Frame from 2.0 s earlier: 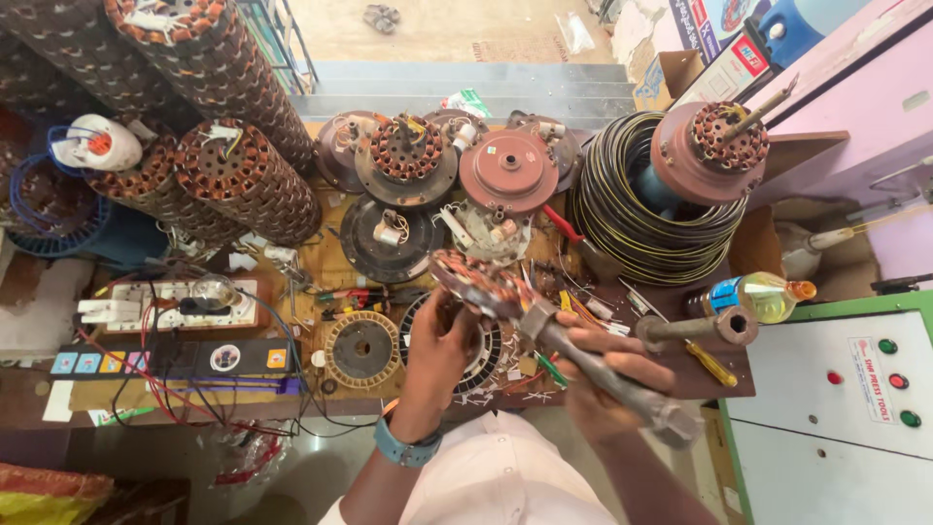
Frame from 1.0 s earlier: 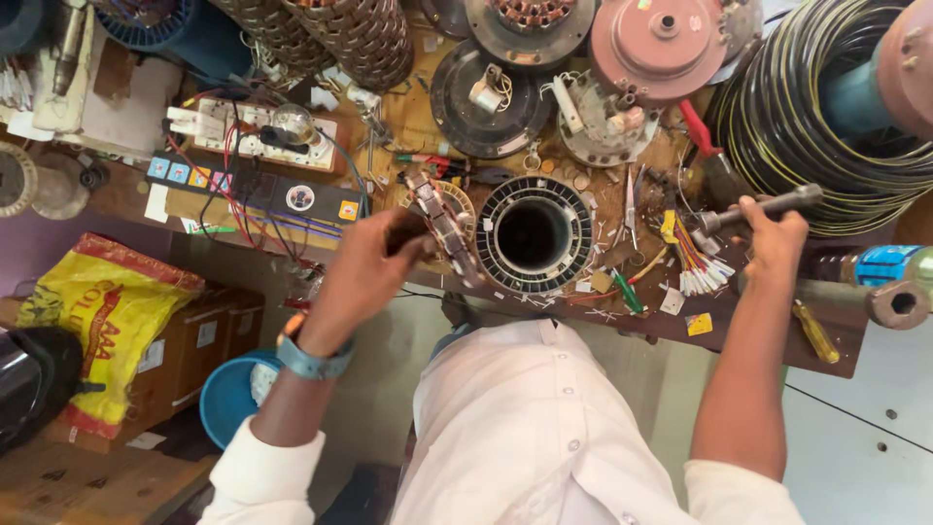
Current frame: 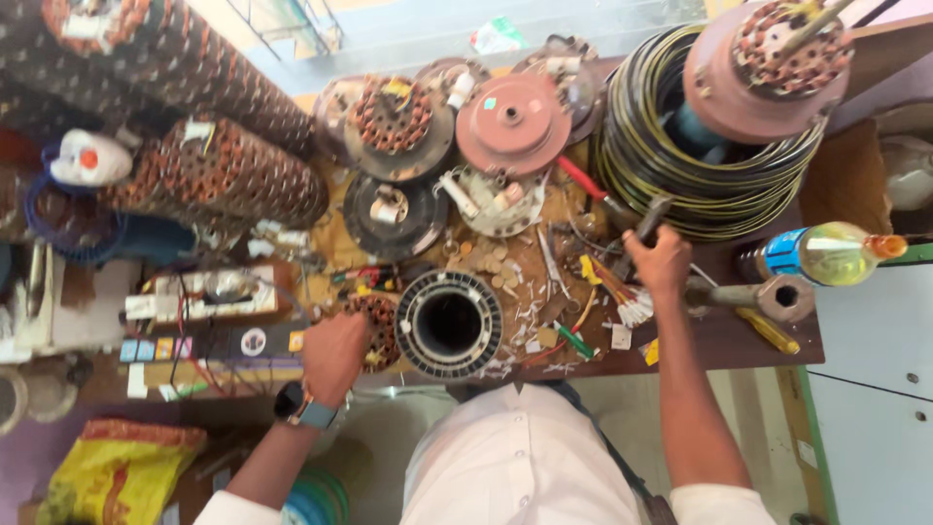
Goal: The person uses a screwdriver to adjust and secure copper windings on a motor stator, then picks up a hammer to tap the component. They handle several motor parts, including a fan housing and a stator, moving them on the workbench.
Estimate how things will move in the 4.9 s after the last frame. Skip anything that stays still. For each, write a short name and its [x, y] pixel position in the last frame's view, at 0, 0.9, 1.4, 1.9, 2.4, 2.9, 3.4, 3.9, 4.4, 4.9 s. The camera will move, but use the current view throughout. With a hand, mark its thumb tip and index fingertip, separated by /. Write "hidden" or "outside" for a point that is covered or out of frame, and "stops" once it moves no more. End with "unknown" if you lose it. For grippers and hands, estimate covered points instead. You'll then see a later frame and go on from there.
metal hammer: [640, 238] [597, 240] [600, 248] stops
green-handled screwdriver: [571, 338] [571, 338] [571, 338] [565, 338] [569, 256] [552, 213] [553, 203] [549, 194] [555, 191] [548, 184]
left hand: [361, 327]/[357, 332] [510, 199]/[488, 123] [511, 174]/[469, 118] [487, 193]/[490, 123] [514, 177]/[492, 125] [493, 192]/[500, 120] [506, 193]/[504, 121] [506, 196]/[503, 125] [512, 193]/[508, 117] [507, 183]/[508, 117]
right hand: [624, 229]/[648, 238] [579, 263]/[592, 260] [586, 305]/[587, 298] [571, 356]/[566, 336] [574, 269]/[571, 256] [533, 209]/[543, 201] [542, 212]/[553, 198] [549, 212]/[552, 191] [540, 188]/[544, 186] [538, 183]/[540, 174]

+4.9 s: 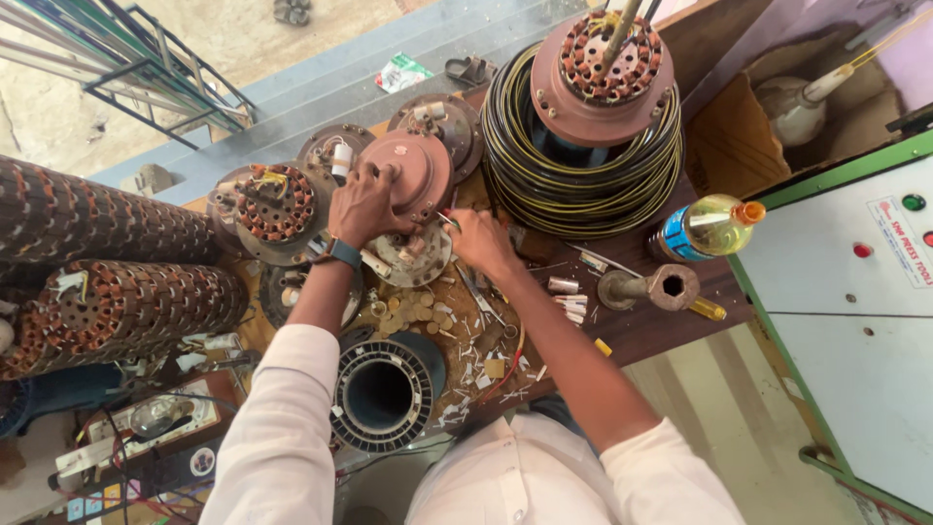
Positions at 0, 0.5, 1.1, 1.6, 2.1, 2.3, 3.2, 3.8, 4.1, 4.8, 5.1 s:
green-handled screwdriver: [449, 222] [442, 221] [497, 307] [458, 329] stops
pink fan housing with yellow inner ring: [402, 175] [401, 171] [322, 161] [330, 357] [328, 356] [305, 374] [273, 410] [231, 412] [264, 399] [340, 411] [333, 408]
left hand: [414, 229]/[395, 168] [413, 228]/[386, 167] [321, 235]/[321, 187] [320, 402]/[339, 347] [350, 388]/[376, 337] [362, 411]/[376, 346] [386, 392]/[333, 361] [361, 421]/[330, 377] [328, 439]/[321, 403] [408, 455]/[390, 422] [400, 447]/[392, 417]
right hand: [441, 221]/[443, 212] [459, 235]/[446, 206] [495, 312]/[500, 299] [421, 308]/[415, 279] [389, 288]/[379, 237] [394, 291]/[388, 243] [398, 387]/[379, 373] [363, 400]/[335, 393] [415, 193]/[405, 178] [468, 161]/[445, 169] [458, 161]/[448, 166]

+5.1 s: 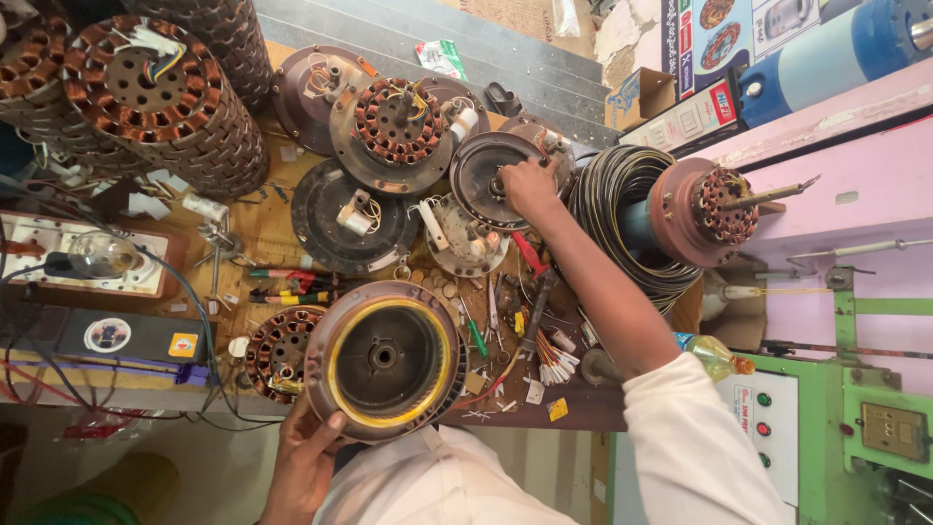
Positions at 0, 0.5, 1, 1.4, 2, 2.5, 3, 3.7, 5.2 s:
round fan cover with grey interior: [497, 182] [497, 182] [497, 182] [497, 182] [526, 190] [539, 374] [472, 395] [437, 418] [393, 447]
left hand: [342, 417]/[338, 381] [341, 416]/[325, 376] [332, 412]/[312, 371] [313, 404]/[305, 381] [290, 409]/[305, 402] [411, 433]/[421, 424] [434, 414]/[427, 378] [408, 440]/[388, 409] [375, 478]/[354, 452]
right hand: [516, 185]/[500, 181] [524, 181]/[486, 155] [515, 187]/[499, 163] [554, 194]/[547, 212] [533, 211]/[534, 224] [558, 410]/[547, 417] [523, 385]/[527, 364] [462, 404]/[437, 394] [439, 366]/[430, 360]

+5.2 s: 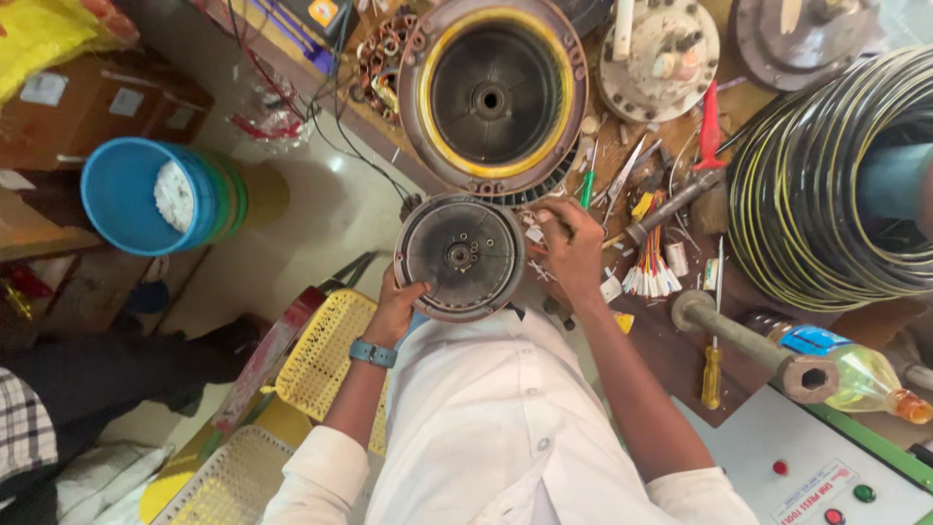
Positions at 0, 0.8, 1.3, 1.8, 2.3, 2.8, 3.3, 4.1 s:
round fan cover with grey interior: [459, 257] [534, 266] [562, 249] [588, 233] [585, 213] [465, 205] [346, 177] [703, 188]
left hand: [429, 280]/[425, 250] [526, 307]/[520, 231] [585, 315]/[611, 234] [585, 300]/[633, 241] [612, 234]/[639, 192] [400, 186]/[387, 105] [254, 231]/[211, 171] [510, 231]/[502, 174]
right hand: [544, 214]/[540, 205] [612, 257]/[592, 230] [615, 230]/[589, 198] [579, 245]/[606, 214] [548, 218]/[553, 197] [558, 193]/[561, 200] [544, 195]/[541, 169] [727, 236]/[690, 216]

